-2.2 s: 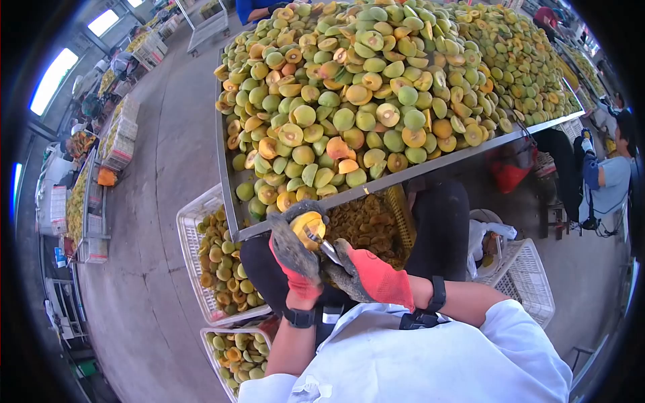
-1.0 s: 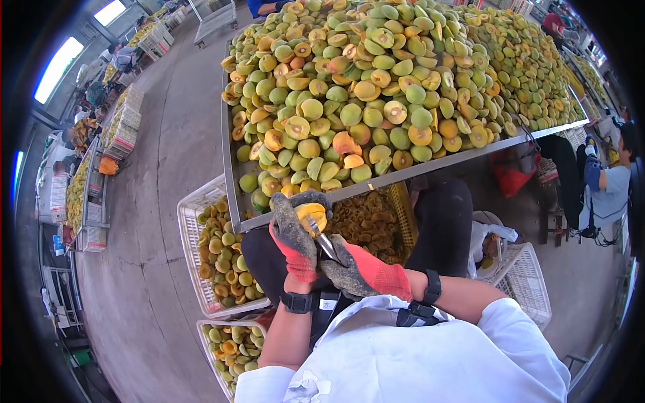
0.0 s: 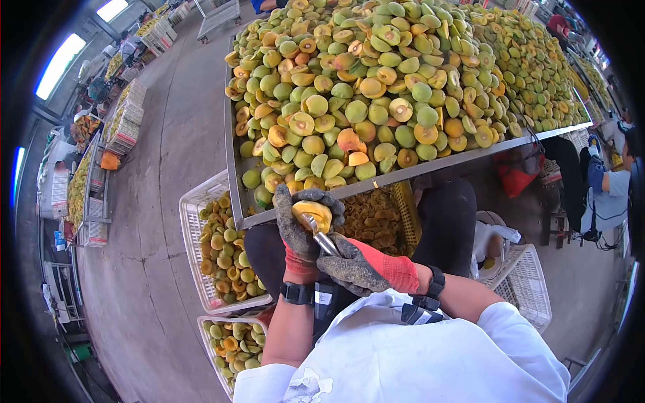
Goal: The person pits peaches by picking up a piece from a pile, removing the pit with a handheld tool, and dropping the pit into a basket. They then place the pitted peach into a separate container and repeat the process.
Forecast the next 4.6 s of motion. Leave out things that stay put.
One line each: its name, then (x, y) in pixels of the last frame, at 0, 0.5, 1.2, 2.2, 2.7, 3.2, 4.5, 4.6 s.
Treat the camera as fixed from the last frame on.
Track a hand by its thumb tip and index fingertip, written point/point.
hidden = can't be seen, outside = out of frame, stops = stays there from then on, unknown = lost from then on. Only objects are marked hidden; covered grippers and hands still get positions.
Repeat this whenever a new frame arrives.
metal loop pitting tool: (324, 241) (360, 240) (372, 205) (370, 220) (330, 241) (341, 238) (379, 216) (385, 206)
yellow-orange peach half: (312, 215) (287, 205) (322, 224) (272, 242) (293, 243) (315, 243) hidden hidden
left hand: (276, 193)/(319, 196) (255, 199)/(282, 184) (319, 224)/(321, 207) (273, 242)/(263, 222) (293, 242)/(283, 222) (316, 245)/(310, 232) (289, 191)/(275, 172) (291, 189)/(278, 173)
right hand: (324, 268)/(323, 263) (364, 251)/(372, 265) (375, 216)/(370, 221) (387, 219)/(372, 225) (339, 254)/(331, 255) (350, 243)/(342, 251) (383, 226)/(381, 228) (386, 217)/(383, 216)

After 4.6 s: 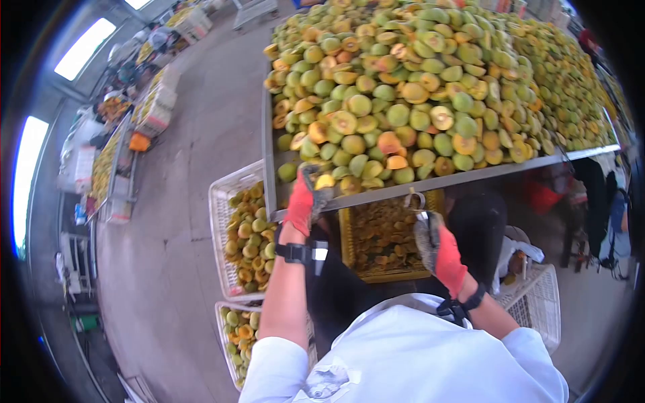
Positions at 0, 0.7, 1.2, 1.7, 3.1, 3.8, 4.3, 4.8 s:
metal loop pitting tool: (421, 214) (386, 240) (385, 248) (385, 258) (386, 217) (407, 230) (400, 239) (395, 240)
yellow peach half: (324, 182) (362, 230) (367, 232) (374, 240) (363, 212) (368, 241) (382, 241) (379, 240)
left hand: (329, 187)/(316, 169) (332, 213)/(360, 208) (340, 224)/(364, 214) (350, 210)/(386, 226) (368, 211)/(358, 190) (374, 241)/(366, 220) (385, 249)/(380, 216) (384, 250)/(377, 222)
right hand: (421, 224)/(418, 223) (388, 259)/(389, 253) (386, 267)/(386, 258) (386, 279)/(384, 270) (410, 240)/(395, 248) (404, 246)/(408, 243) (406, 249)/(397, 254) (406, 245)/(395, 248)

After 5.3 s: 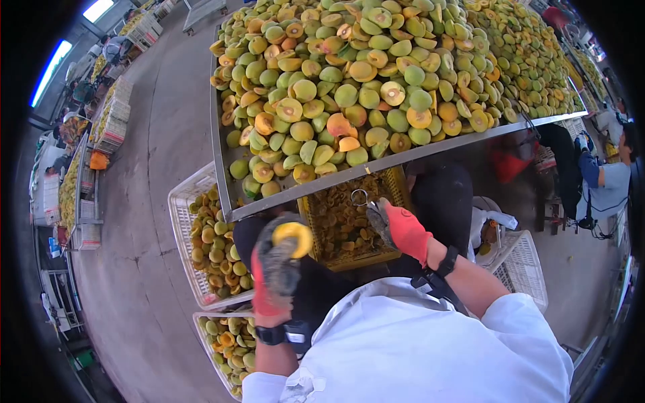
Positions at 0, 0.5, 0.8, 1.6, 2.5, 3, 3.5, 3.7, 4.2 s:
metal loop pitting tool: (370, 205) (377, 192) (380, 200) (352, 207) (339, 232) (337, 235) (328, 230) (340, 235) (334, 232)
green peach half: hidden hidden hidden (306, 201) (318, 216) (319, 212) (315, 205) (312, 203) (322, 202)
left hand: (292, 242)/(287, 218) (261, 182)/(248, 160) (309, 162)/(310, 136) (283, 182)/(311, 175) (301, 213)/(298, 199) (287, 198)/(305, 190) (287, 191)/(305, 190) (287, 195)/(299, 189) (318, 194)/(323, 192)
right hand: (382, 202)/(369, 212) (378, 189)/(367, 198) (389, 201)/(377, 206) (359, 222)/(358, 208) (347, 229)/(348, 255) (346, 232)/(340, 255) (330, 236)/(320, 238) (368, 258)/(318, 246) (333, 248)/(337, 257)

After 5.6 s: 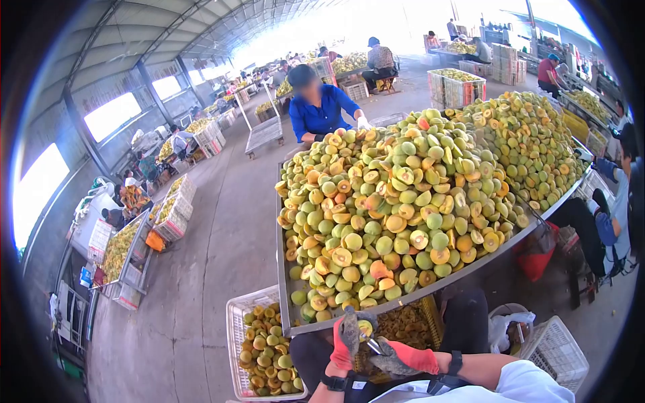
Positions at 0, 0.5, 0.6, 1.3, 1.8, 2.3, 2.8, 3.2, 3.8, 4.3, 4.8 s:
metal loop pitting tool: (373, 345) (372, 349) (371, 348) (365, 351) (366, 351) (368, 349) (377, 326) (393, 327) (387, 338) (402, 334) (415, 331)
green peach half: (364, 328) (363, 333) (362, 332) (354, 338) (356, 338) (358, 333) (360, 323) (364, 333) (369, 338) (270, 346) hidden
left hand: (356, 317)/(367, 321) (357, 322)/(370, 325) (358, 324)/(366, 323) (322, 325)/(364, 328) (326, 324)/(362, 324) (333, 317)/(363, 319) (351, 320)/(352, 306) (366, 335)/(368, 324) (371, 340)/(368, 331) (267, 347)/(268, 336) (370, 289)/(360, 279)
right hand: (375, 349)/(370, 360) (370, 362)/(366, 361) (370, 363)/(368, 361) (366, 364)/(366, 363) (367, 367)/(363, 363) (373, 359)/(368, 354) (386, 333)/(380, 338) (392, 337)/(393, 336) (392, 347)/(391, 345) (413, 330)/(404, 332) (424, 326)/(410, 334)

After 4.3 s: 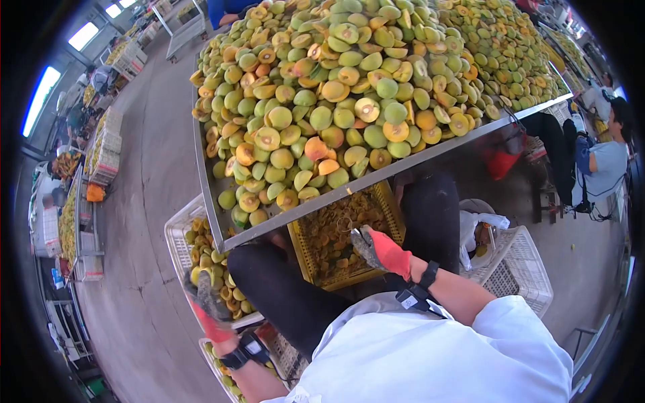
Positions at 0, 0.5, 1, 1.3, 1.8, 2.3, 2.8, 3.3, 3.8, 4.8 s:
metal loop pitting tool: (356, 232) (372, 229) (324, 243) (319, 256) (322, 266) (317, 259) (318, 268) (316, 255) (321, 266) (311, 269)
yellow-orange peach half: hidden hidden (283, 239) (297, 248) (303, 257) (295, 246) (296, 257) (298, 242) (302, 250) (296, 252)
left hand: (198, 280)/(196, 265) (307, 177)/(294, 165) (248, 221)/(283, 220) (278, 251)/(291, 232) (262, 239)/(300, 239) (279, 241)/(289, 222) (254, 246)/(299, 237) (274, 241)/(287, 218) (268, 224)/(309, 236) (260, 231)/(311, 238)
right hand: (369, 227)/(358, 229) (383, 223)/(366, 233) (330, 256)/(328, 255) (330, 247)/(320, 264) (333, 273)/(334, 268) (327, 258)/(313, 272) (325, 269)/(329, 282) (326, 259)/(316, 271) (326, 259)/(320, 282) (318, 290)/(315, 291)

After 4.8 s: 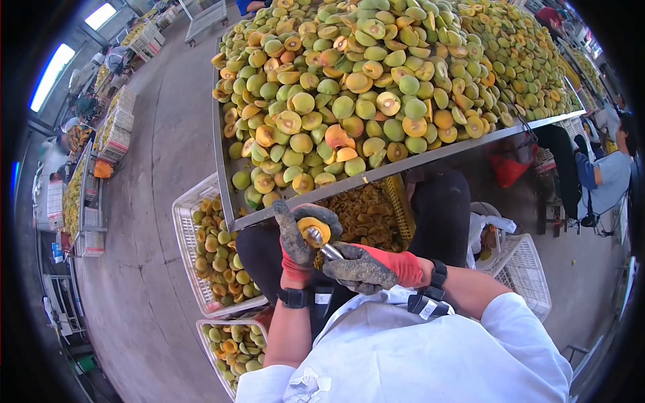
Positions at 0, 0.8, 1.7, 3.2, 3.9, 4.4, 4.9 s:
metal loop pitting tool: (328, 249) (345, 208) (366, 219) (354, 209) (358, 214) (346, 218) (341, 235)
yellow-orange peach half: (313, 231) (320, 214) (298, 253) hidden hidden hidden hidden
pale yellow peach half: hidden hidden hidden (272, 213) (305, 231) (338, 239) (317, 230)
left hand: (280, 207)/(329, 219) (309, 211)/(313, 194) (272, 236)/(289, 223) (253, 205)/(274, 186) (277, 218)/(299, 208) (316, 218)/(333, 217) (280, 216)/(315, 212)
right hand: (333, 270)/(329, 272) (348, 221)/(348, 227) (377, 216)/(365, 226) (362, 228)/(356, 222) (352, 233)/(349, 225) (345, 233)/(348, 225) (344, 250)/(344, 238)

